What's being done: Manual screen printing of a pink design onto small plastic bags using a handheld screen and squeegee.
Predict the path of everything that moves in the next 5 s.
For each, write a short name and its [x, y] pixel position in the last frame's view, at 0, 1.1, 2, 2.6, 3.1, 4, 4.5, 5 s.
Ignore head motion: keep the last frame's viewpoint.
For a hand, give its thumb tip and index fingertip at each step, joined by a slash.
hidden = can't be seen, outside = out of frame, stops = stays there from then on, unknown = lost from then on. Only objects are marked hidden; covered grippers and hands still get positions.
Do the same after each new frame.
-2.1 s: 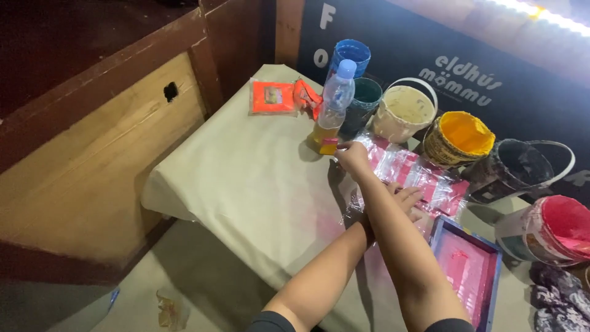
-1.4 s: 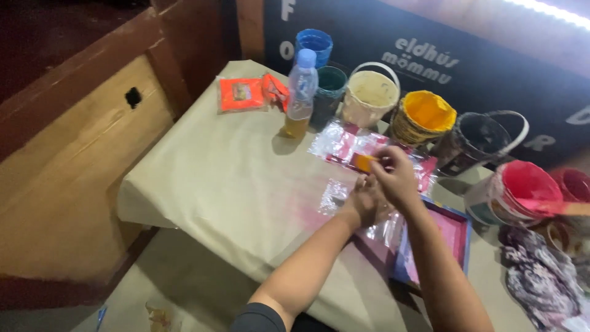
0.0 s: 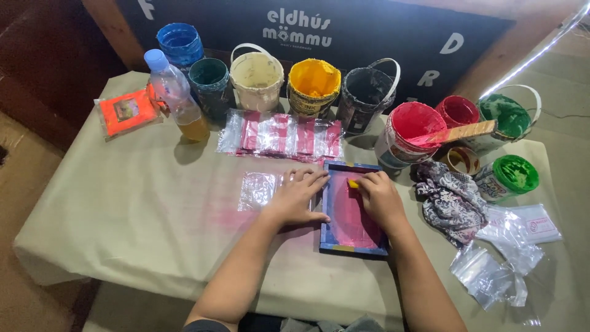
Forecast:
small yellow squeegee: [354, 184] [365, 178] [350, 200] [355, 234] [364, 181] [361, 192] [354, 230] [372, 184]
right hand: [361, 187]/[357, 182] [368, 184]/[365, 179] [361, 204]/[350, 199] [364, 238]/[357, 224] [370, 184]/[363, 180] [369, 199]/[362, 192] [365, 237]/[354, 227] [377, 188]/[371, 185]

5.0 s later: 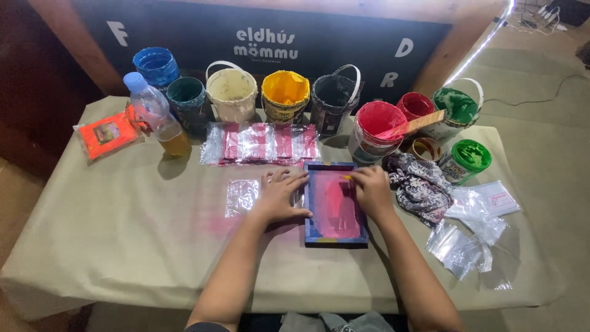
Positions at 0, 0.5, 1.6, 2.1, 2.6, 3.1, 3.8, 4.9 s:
small yellow squeegee: [348, 178] [343, 190] [325, 224] [330, 190] [336, 230] [342, 186] [342, 191] [334, 183]
right hand: [353, 182]/[348, 179] [354, 193]/[344, 187] [332, 225]/[323, 224] [337, 195]/[331, 190] [348, 233]/[337, 224] [349, 189]/[341, 184] [350, 198]/[341, 193] [343, 189]/[333, 184]

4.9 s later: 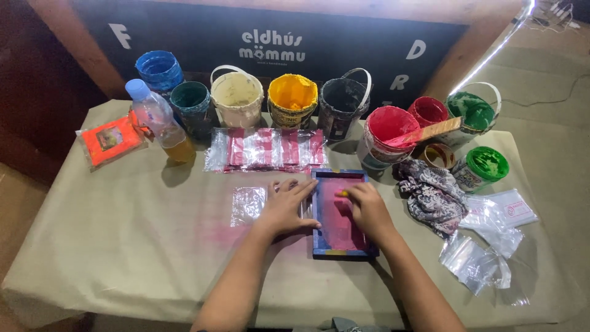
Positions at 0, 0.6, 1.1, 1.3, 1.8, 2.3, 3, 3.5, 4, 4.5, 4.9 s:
small yellow squeegee: [343, 194] [339, 229] [352, 193] [353, 180] [353, 243] [344, 191] [348, 251] [352, 183] [354, 250] [355, 179] [359, 229]
right hand: [352, 200]/[342, 195] [351, 234]/[338, 226] [361, 200]/[350, 193] [360, 183]/[354, 180] [365, 247]/[353, 236] [353, 194]/[346, 190] [360, 256]/[349, 243] [362, 188]/[354, 183] [366, 255]/[355, 242] [363, 182]/[357, 178] [368, 236]/[358, 225]

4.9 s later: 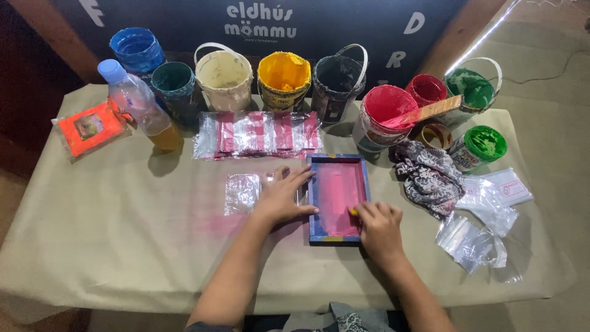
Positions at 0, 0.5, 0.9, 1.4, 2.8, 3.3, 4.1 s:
small yellow squeegee: [354, 212] [329, 221] [334, 179] [340, 226] [343, 182] [343, 220] [329, 188]
right hand: [364, 219]/[354, 207] [338, 231]/[331, 222] [342, 188]/[337, 182] [352, 231]/[343, 223] [354, 186]/[345, 181] [356, 224]/[345, 215] [339, 192]/[330, 186]

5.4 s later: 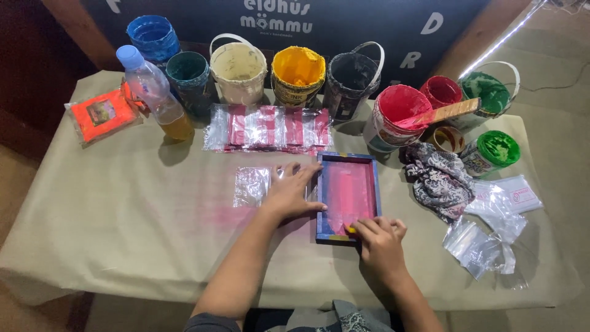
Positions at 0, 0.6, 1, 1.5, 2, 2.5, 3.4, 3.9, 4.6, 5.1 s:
small yellow squeegee: [351, 229] [361, 162] [362, 212] [361, 199] [349, 189] [355, 221] [342, 230] [347, 175] [355, 204] [357, 195]
right hand: [365, 234]/[352, 222] [369, 164]/[363, 160] [375, 218]/[364, 209] [370, 204]/[361, 196] [359, 192]/[351, 186] [363, 225]/[355, 217] [354, 231]/[344, 224] [356, 181]/[349, 175] [366, 211]/[356, 207] [366, 197]/[358, 193]

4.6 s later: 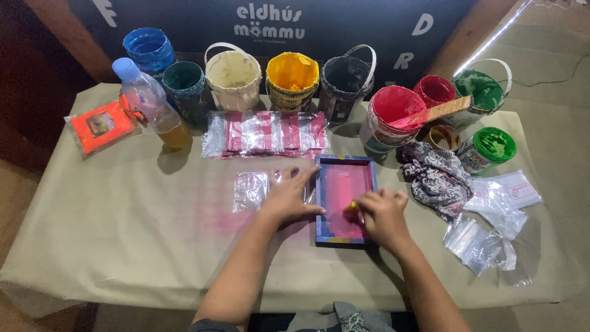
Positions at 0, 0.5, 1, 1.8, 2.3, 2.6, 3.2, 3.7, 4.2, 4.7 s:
small yellow squeegee: [353, 206] [355, 196] [361, 226] [347, 218] [355, 238] stops
left hand: [327, 214]/[318, 167] [328, 212]/[318, 167] [327, 214]/[318, 167] [328, 214]/[318, 167] [327, 212]/[321, 167] [311, 193]/[311, 176] [298, 198]/[300, 181] [270, 186]/[271, 177] [269, 177]/[266, 176] [282, 185]/[275, 181]
right hand: [364, 212]/[355, 208] [364, 198]/[356, 195] [369, 228]/[361, 222] [359, 222]/[348, 214] [363, 231]/[358, 220] [379, 164]/[375, 161] [373, 184]/[376, 170] [371, 194]/[375, 168] [367, 192]/[374, 168] [368, 189]/[371, 162]

